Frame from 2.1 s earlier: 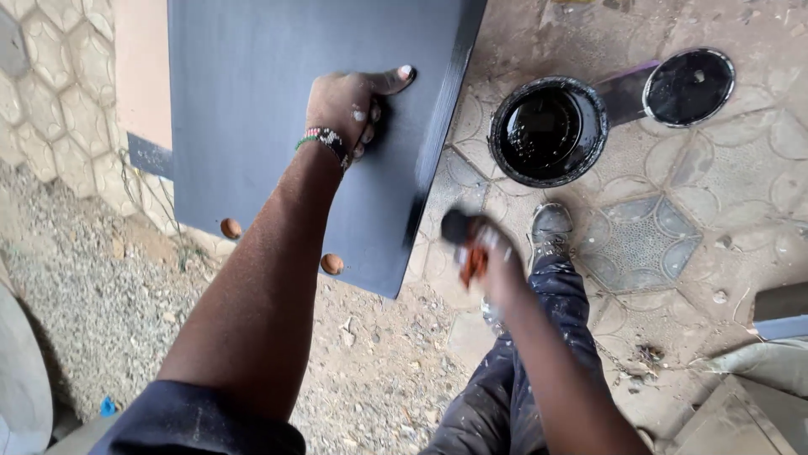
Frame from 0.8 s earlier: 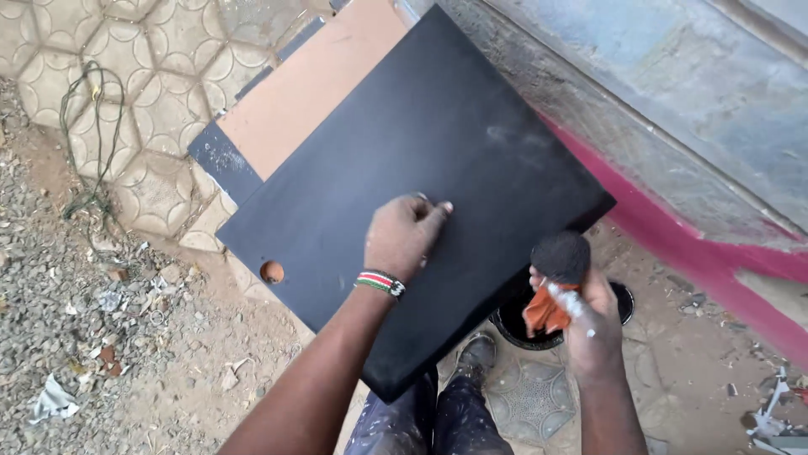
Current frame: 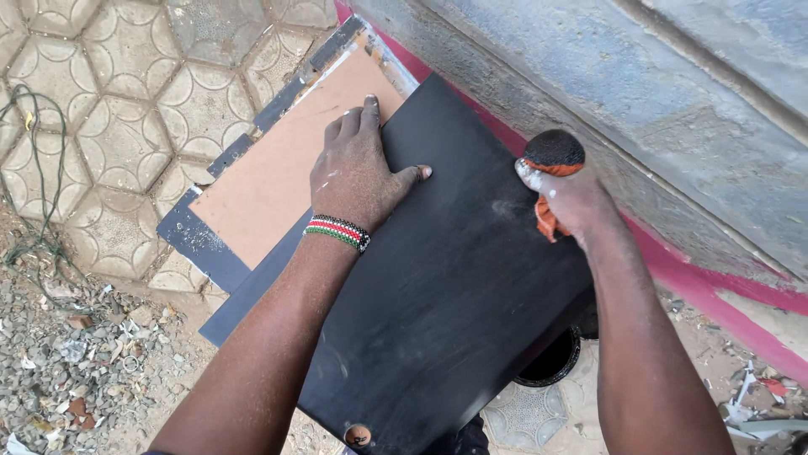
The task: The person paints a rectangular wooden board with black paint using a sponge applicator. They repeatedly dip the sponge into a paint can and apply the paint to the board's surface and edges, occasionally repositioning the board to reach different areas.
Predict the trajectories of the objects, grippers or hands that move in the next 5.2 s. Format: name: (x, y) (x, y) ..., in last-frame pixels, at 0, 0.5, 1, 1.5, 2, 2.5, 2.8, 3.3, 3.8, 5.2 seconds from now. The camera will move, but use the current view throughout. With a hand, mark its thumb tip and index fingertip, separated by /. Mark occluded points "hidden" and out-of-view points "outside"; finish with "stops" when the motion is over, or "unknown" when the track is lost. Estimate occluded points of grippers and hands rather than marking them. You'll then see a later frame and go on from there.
dark rectangular wooden board with two holes: (410, 259) (432, 275) (384, 274) stops
black and orange sponge applicator: (553, 167) (628, 268) (565, 363) (520, 359) (524, 320) (511, 325) (518, 343) (525, 360) (511, 357) (565, 324)
open can of black paint: (552, 359) (552, 359) (552, 359) (552, 359) (552, 359) (552, 359) (552, 359) (539, 339) (536, 336) (521, 333)
left hand: (433, 170)/(371, 101) (430, 72)/(365, 55) (522, 348)/(514, 319) (522, 448)/(519, 444) (486, 413)/(490, 405) (486, 403)/(475, 386) (487, 391)/(478, 374) (459, 378)/(456, 360) (472, 372)/(472, 353) (474, 292)/(475, 294)
right hand: (519, 165)/(534, 201) (606, 241)/(605, 267) (545, 340)/(552, 329) (530, 357)/(528, 354) (527, 322)/(524, 314) (522, 320)/(519, 326) (522, 336)/(519, 335) (533, 352)/(531, 353) (515, 348)/(512, 345) (563, 322)/(550, 315)

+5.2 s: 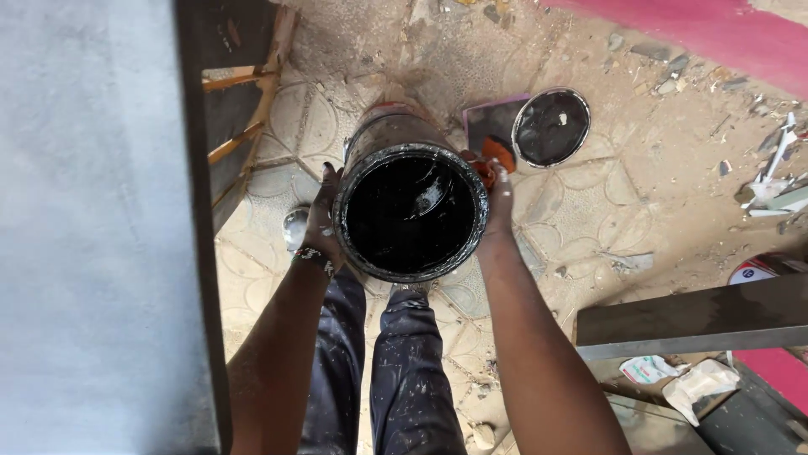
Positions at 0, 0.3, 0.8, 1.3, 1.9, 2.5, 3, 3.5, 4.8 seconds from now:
black and orange sponge applicator: (492, 161) (497, 162) (519, 166) (529, 208) (548, 189) (583, 184) (533, 256) (331, 232) outside
open can of black paint: (410, 202) (414, 208) (440, 211) (452, 253) (469, 228) (480, 201) (501, 212) stops
left hand: (325, 163)/(348, 164) (352, 167)/(379, 169) (399, 177)/(393, 159) (400, 245)/(393, 211) (415, 216)/(411, 187) (389, 208)/(400, 195) (275, 387)/(305, 409) outside outside
right hand: (487, 159)/(468, 155) (482, 150)/(457, 149) (509, 163)/(483, 157) (515, 207)/(489, 194) (541, 192)/(518, 182) (565, 188)/(557, 173) (585, 230)/(538, 224) (333, 247)/(338, 178) outside

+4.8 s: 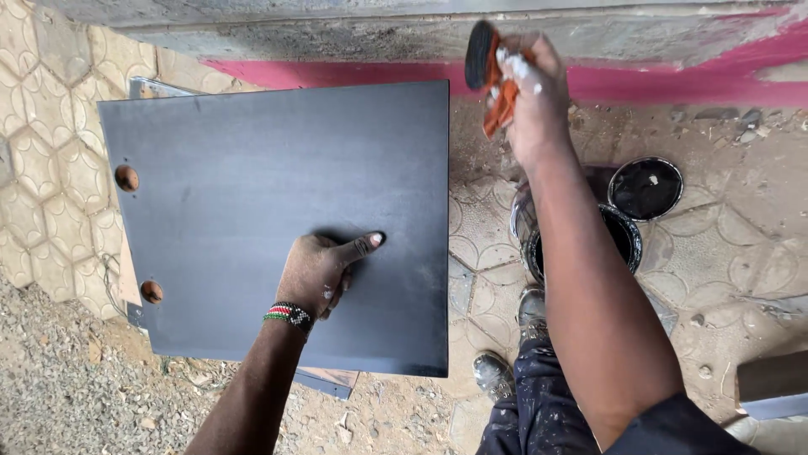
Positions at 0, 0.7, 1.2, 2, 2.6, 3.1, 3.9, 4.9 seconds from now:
black and orange sponge applicator: (487, 68) (471, 362) (466, 157) (467, 328) (441, 248) (452, 67) (505, 210) (451, 108)
left hand: (384, 234)/(342, 277) (381, 232)/(346, 263) (387, 232)/(351, 267) (385, 227)/(351, 263) (380, 228)/(336, 266) (381, 230)/(336, 275) (384, 225)/(344, 268) (383, 230)/(344, 270)
right hand: (504, 62)/(505, 52) (478, 373)/(478, 360) (475, 156)/(467, 147) (474, 322)/(470, 322) (465, 255)/(465, 254) (462, 53)/(464, 56) (523, 207)/(507, 192) (460, 84)/(447, 91)

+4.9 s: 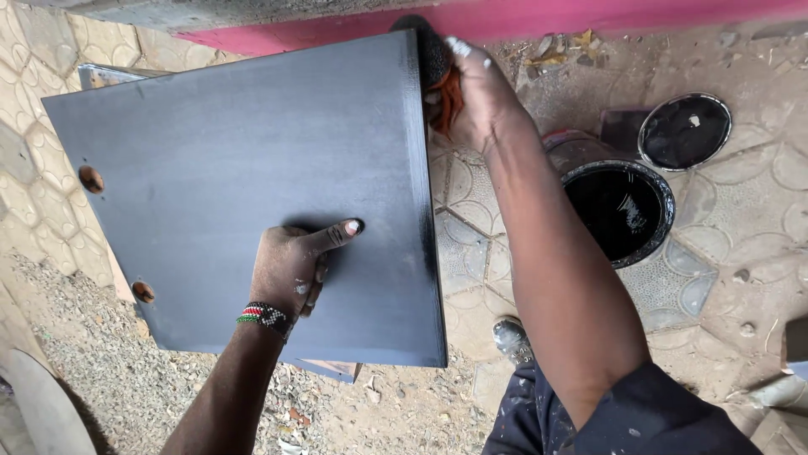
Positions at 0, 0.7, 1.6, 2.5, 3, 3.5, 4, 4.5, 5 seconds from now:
dark rectangular wooden board with two holes: (268, 209) (268, 209) (268, 209) (268, 209) (268, 209) (268, 209) (274, 220) (305, 191) (274, 209)
black and orange sponge applicator: (433, 68) (459, 385) (467, 123) (455, 197) (472, 397) (534, 220) (431, 153) (276, 14) (243, 37)
left hand: (361, 222)/(321, 270) (357, 226)/(322, 265) (364, 229)/(323, 267) (359, 225)/(322, 269) (346, 235)/(326, 267) (357, 225)/(335, 262) (310, 231)/(316, 271) (97, 155)/(91, 163) (67, 128)/(59, 169)
right hand: (440, 38)/(427, 48) (451, 350)/(440, 351) (481, 125)/(475, 116) (443, 183)/(428, 175) (457, 366)/(451, 373) (558, 250)/(528, 208) (406, 182)/(413, 161) (268, 49)/(299, 27) (243, 73)/(259, 73)

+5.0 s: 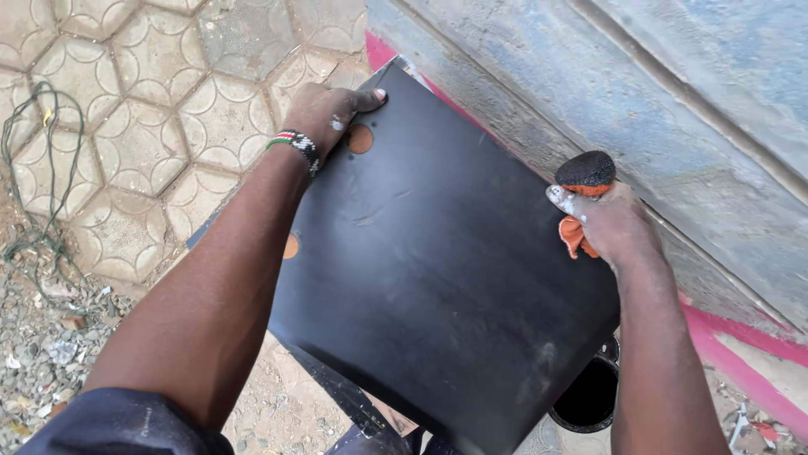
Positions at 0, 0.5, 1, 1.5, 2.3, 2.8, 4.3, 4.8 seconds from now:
dark rectangular wooden board with two holes: (442, 259) (430, 308) (438, 314) (481, 358) stops
black and orange sponge applicator: (585, 185) (578, 366) (497, 436) (517, 441) (565, 357) (562, 360) (559, 409) (563, 393)
left hand: (386, 95)/(344, 111) (528, 151)/(485, 151) (601, 275)/(572, 239) (594, 334)/(599, 315) (532, 438)/outside (529, 435)/(524, 430) (531, 392)/(532, 385) (528, 393)/(529, 384)
right hand: (552, 192)/(565, 202) (560, 340)/(554, 366) (487, 414)/(480, 433) (491, 436)/(499, 424) (568, 360)/(572, 352) (571, 363)/(565, 357) (570, 399)/(564, 398) (576, 395)/(569, 397)

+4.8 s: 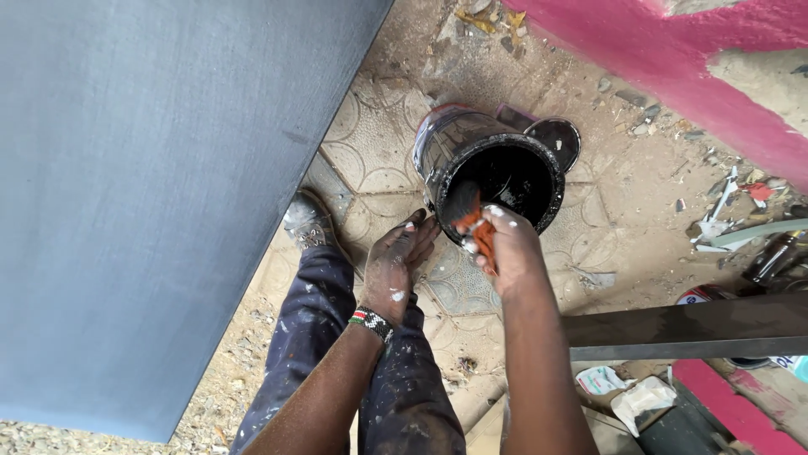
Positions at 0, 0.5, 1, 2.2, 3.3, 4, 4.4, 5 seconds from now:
black and orange sponge applicator: (468, 214) (498, 238) (349, 292) (407, 63) (221, 442) outside (352, 116) (258, 421)
left hand: (416, 226)/(425, 214) (428, 281)/(423, 295) (168, 236)/(95, 293) (172, 215)/(59, 317) (153, 210)/(16, 278) (144, 208)/outside (111, 189)/(32, 310) (132, 190)/(26, 287)
right hand: (486, 211)/(476, 216) (514, 242)/(499, 230) (362, 294)/(359, 261) (421, 73)/(414, 50) outside/(231, 433) outside (367, 110)/(358, 105) (268, 433)/(275, 398)

